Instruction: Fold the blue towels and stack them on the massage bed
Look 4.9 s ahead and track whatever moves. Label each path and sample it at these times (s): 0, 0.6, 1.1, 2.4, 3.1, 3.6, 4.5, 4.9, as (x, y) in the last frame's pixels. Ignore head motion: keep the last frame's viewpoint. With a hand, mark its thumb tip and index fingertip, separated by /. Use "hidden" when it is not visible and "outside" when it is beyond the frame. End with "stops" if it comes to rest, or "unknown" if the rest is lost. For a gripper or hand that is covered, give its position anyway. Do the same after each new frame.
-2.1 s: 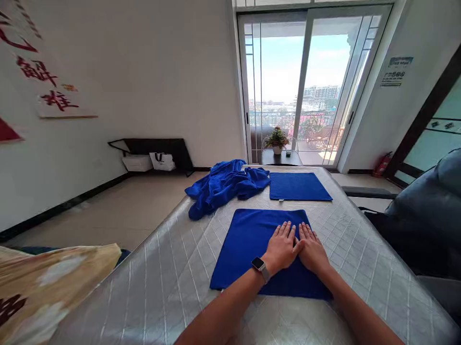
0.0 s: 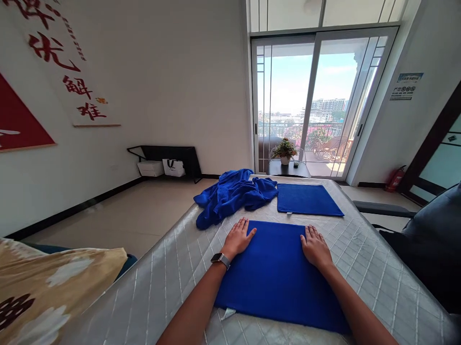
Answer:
left hand: (255, 228)/(248, 219) (255, 229)/(249, 219) (255, 230)/(249, 219) (320, 241)/(312, 229) (259, 232)/(251, 221) (259, 232)/(251, 221) (313, 241)/(307, 229) (274, 231)/(267, 222)

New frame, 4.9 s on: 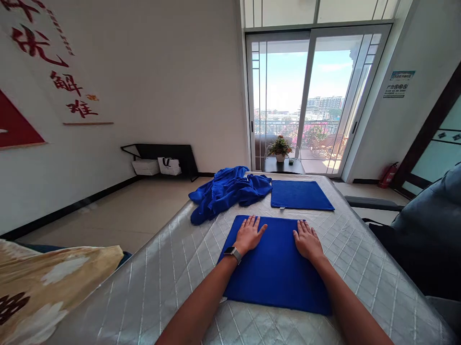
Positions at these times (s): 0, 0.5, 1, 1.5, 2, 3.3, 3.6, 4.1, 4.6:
left hand: (266, 226)/(260, 217) (254, 225)/(246, 216) (283, 225)/(276, 215) (256, 226)/(250, 217) (247, 229)/(240, 219) (240, 242)/(235, 231) (240, 241)/(235, 229) (304, 271)/(302, 250) (239, 275)/(238, 253)
right hand: (295, 231)/(298, 221) (293, 229)/(297, 219) (294, 228)/(298, 218) (293, 228)/(297, 218) (296, 234)/(300, 224) (297, 242)/(301, 230) (297, 261)/(301, 245) stops

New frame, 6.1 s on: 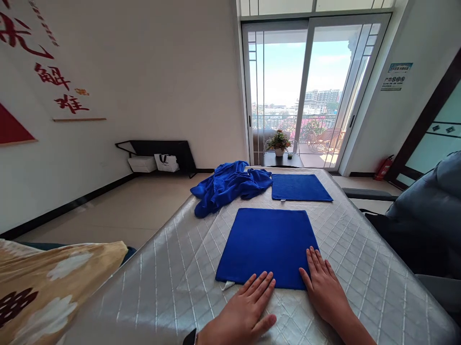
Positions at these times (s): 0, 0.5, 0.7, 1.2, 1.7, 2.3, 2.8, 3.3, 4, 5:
left hand: (273, 321)/(279, 282) (279, 294)/(285, 264) (280, 283)/(281, 254) (230, 285)/(226, 258) (258, 261)/(257, 237) (270, 239)/(263, 224) (246, 231)/(238, 219) (245, 228)/(236, 219) (282, 217)/(276, 210) (251, 217)/(243, 209)
right hand: (301, 271)/(307, 251) (301, 272)/(306, 251) (302, 272)/(307, 252) (301, 274)/(306, 254) (296, 244)/(301, 230) (297, 244)/(302, 230) (297, 232)/(300, 220) (294, 221)/(298, 212) (295, 219)/(298, 210) (296, 228)/(299, 218)

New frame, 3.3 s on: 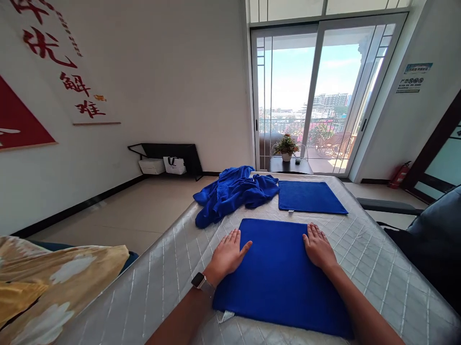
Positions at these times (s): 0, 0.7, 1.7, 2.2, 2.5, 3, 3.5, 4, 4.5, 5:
left hand: (251, 244)/(241, 232) (292, 233)/(285, 222) (258, 230)/(249, 219) (308, 238)/(300, 224) (303, 241)/(296, 228) (255, 239)/(247, 226) (258, 236)/(249, 222) (289, 281)/(282, 254) (247, 279)/(239, 254) (293, 295)/(284, 263)
right hand: (306, 237)/(310, 225) (307, 235)/(310, 224) (309, 246)/(312, 233) (309, 246)/(312, 233) (309, 245)/(313, 232) (310, 247)/(313, 233) (309, 263)/(315, 246) (309, 263)/(316, 246) (314, 273)/(318, 254) unknown

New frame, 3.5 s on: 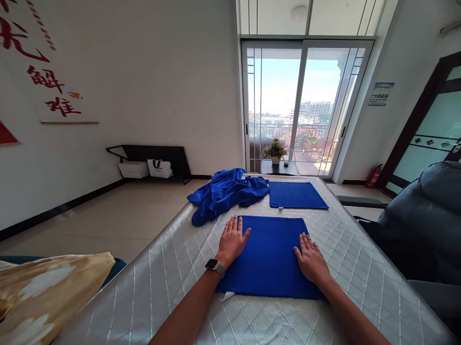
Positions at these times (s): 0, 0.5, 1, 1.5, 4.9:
left hand: (252, 229)/(243, 217) (279, 262)/(273, 243) (243, 265)/(235, 246) (282, 271)/(274, 249) unknown

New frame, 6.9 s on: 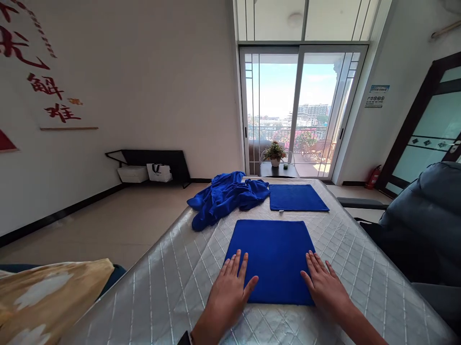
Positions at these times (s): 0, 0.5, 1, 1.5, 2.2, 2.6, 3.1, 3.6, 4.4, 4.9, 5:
left hand: (253, 285)/(247, 260) (291, 252)/(285, 238) (246, 250)/(236, 237) (261, 235)/(251, 227) (247, 228)/(238, 220) (247, 229)/(239, 221) (254, 223)/(250, 218) (273, 227)/(266, 219) (265, 257)/(261, 240) (241, 266)/(235, 247) (240, 266)/(235, 247)
right hand: (302, 275)/(305, 256) (297, 255)/(301, 242) (296, 245)/(299, 233) (293, 231)/(297, 221) (294, 231)/(298, 221) (294, 232)/(297, 222) (294, 231)/(297, 221) (294, 230)/(297, 221) (295, 230)/(298, 221) (296, 240)/(296, 228) (296, 250)/(297, 236)

